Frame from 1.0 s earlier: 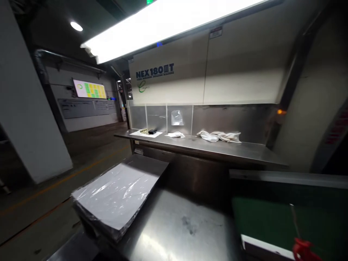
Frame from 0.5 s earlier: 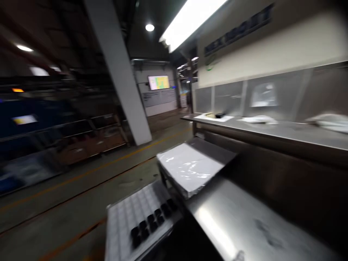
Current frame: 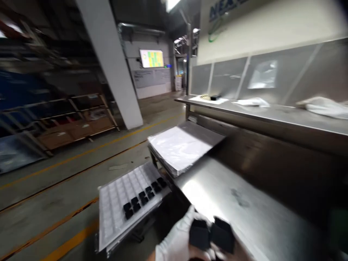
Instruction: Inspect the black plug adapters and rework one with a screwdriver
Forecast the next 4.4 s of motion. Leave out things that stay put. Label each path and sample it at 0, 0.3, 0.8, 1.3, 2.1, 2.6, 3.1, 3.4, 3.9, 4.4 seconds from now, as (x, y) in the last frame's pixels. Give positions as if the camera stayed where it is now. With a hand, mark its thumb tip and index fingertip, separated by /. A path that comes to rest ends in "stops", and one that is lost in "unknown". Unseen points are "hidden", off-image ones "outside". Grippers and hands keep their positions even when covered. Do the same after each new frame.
black plug adapter: (199, 235) (204, 231) (225, 237) (233, 246) outside (236, 214) (228, 202) (235, 206) (233, 199) (231, 199)
black plug adapter: (222, 236) (229, 236) (255, 254) outside outside (248, 230) (238, 210) (247, 217) (252, 217) (248, 216)
left hand: (192, 205)/(208, 221) (196, 201)/(215, 221) (219, 210)/(237, 232) (225, 214)/(240, 235) (264, 242)/(288, 255) (235, 196)/(250, 224) (227, 187)/(236, 204) (235, 194)/(242, 206) (228, 184)/(238, 195) (243, 205)/(238, 191)
right hand: (210, 230)/(205, 245) (238, 220)/(218, 220) (265, 241)/(245, 234) (276, 245)/(251, 237) outside (249, 218)/(241, 210) (243, 202)/(233, 199) (251, 210)/(240, 201) (260, 211)/(250, 214) (243, 209)/(246, 205)

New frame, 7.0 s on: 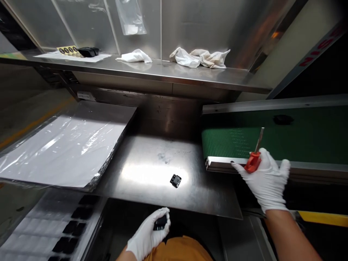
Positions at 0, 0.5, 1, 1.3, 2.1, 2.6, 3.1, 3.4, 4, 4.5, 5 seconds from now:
black plug adapter: (161, 221) (156, 231) (159, 242) (160, 242) (161, 238) (162, 236) (160, 239) (160, 235) (157, 228) (159, 226) hidden
red-handled tool with metal shaft: (253, 162) (206, 253) (192, 249) (194, 252) (191, 242) (191, 240) (190, 237) (190, 236) (187, 238) (187, 237) (195, 228)
left hand: (166, 210)/(166, 209) (162, 220)/(161, 218) (165, 225)/(165, 230) (166, 227)/(166, 231) (169, 225)/(166, 229) (170, 215)/(166, 230) (168, 228)/(165, 227) (166, 228)/(162, 220) (158, 217)/(161, 220) (160, 216)/(162, 218) (164, 241)/(171, 218)
right hand: (235, 161)/(255, 151) (215, 257)/(206, 244) (201, 259)/(200, 251) (207, 259)/(202, 252) (199, 253)/(199, 245) (198, 247)/(200, 246) (197, 247)/(200, 245) (198, 247)/(199, 243) (193, 247)/(195, 243) (191, 248)/(194, 242) (199, 241)/(203, 234)

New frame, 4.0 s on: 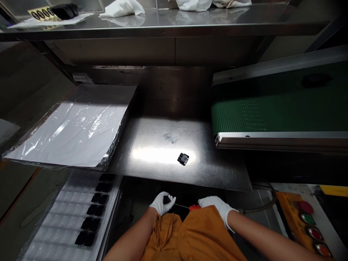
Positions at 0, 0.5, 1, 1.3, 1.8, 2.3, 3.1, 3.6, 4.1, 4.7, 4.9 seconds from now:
black plug adapter: (166, 199) (168, 198) hidden hidden hidden (168, 203) (160, 199) (159, 189) (170, 196) (179, 202) (180, 202)
red-handled tool with metal shaft: (195, 208) (195, 207) (201, 201) (201, 202) (199, 203) (198, 204) (200, 201) (210, 211) (306, 127) (269, 136) (268, 138)
left hand: (167, 191)/(170, 193) (169, 189)/(171, 192) (174, 209)/(179, 192) (174, 206)/(180, 191) (176, 199)/(175, 191) (173, 198)/(174, 193) (163, 187)/(162, 191) (156, 174)/(159, 179) (164, 180)/(166, 185) (174, 182)/(179, 191) (176, 183)/(182, 191)
right hand: (200, 215)/(202, 212) (198, 216)/(202, 211) (207, 211)/(210, 205) (208, 212)/(210, 208) (207, 217)/(208, 210) (205, 217)/(207, 210) (201, 213)/(207, 208) (209, 224)/(198, 198) (277, 128)/(286, 122) (248, 144)/(271, 135) unknown

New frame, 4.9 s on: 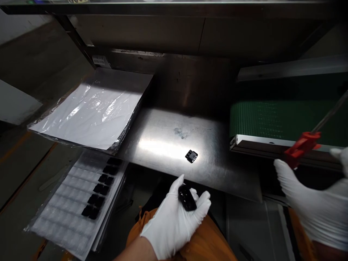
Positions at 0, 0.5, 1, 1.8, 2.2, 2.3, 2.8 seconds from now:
black plug adapter: (187, 198) (190, 199) (191, 201) (187, 200) (180, 193) (177, 193) (179, 206)
left hand: (185, 178)/(189, 188) (189, 180)/(201, 183) (190, 180)/(201, 184) (186, 182)/(194, 186) (179, 176)/(184, 181) (177, 175)/(182, 181) (181, 182)/(185, 196)

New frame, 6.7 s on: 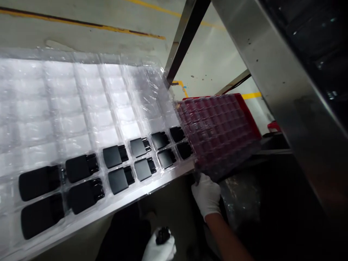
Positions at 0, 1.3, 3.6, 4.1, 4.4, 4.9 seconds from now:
black plug adapter: hidden (218, 186) outside outside hidden hidden
empty clear plastic tray: (216, 134) (215, 136) hidden hidden (211, 135) (223, 140)
right hand: (199, 182)/(201, 180) (234, 189)/(242, 171) unknown

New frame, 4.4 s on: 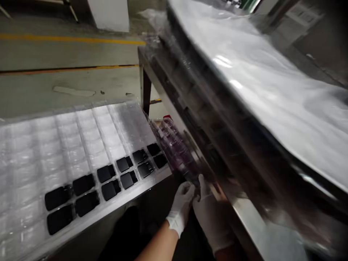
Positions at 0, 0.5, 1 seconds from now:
empty clear plastic tray: (177, 149) (189, 150) (189, 152)

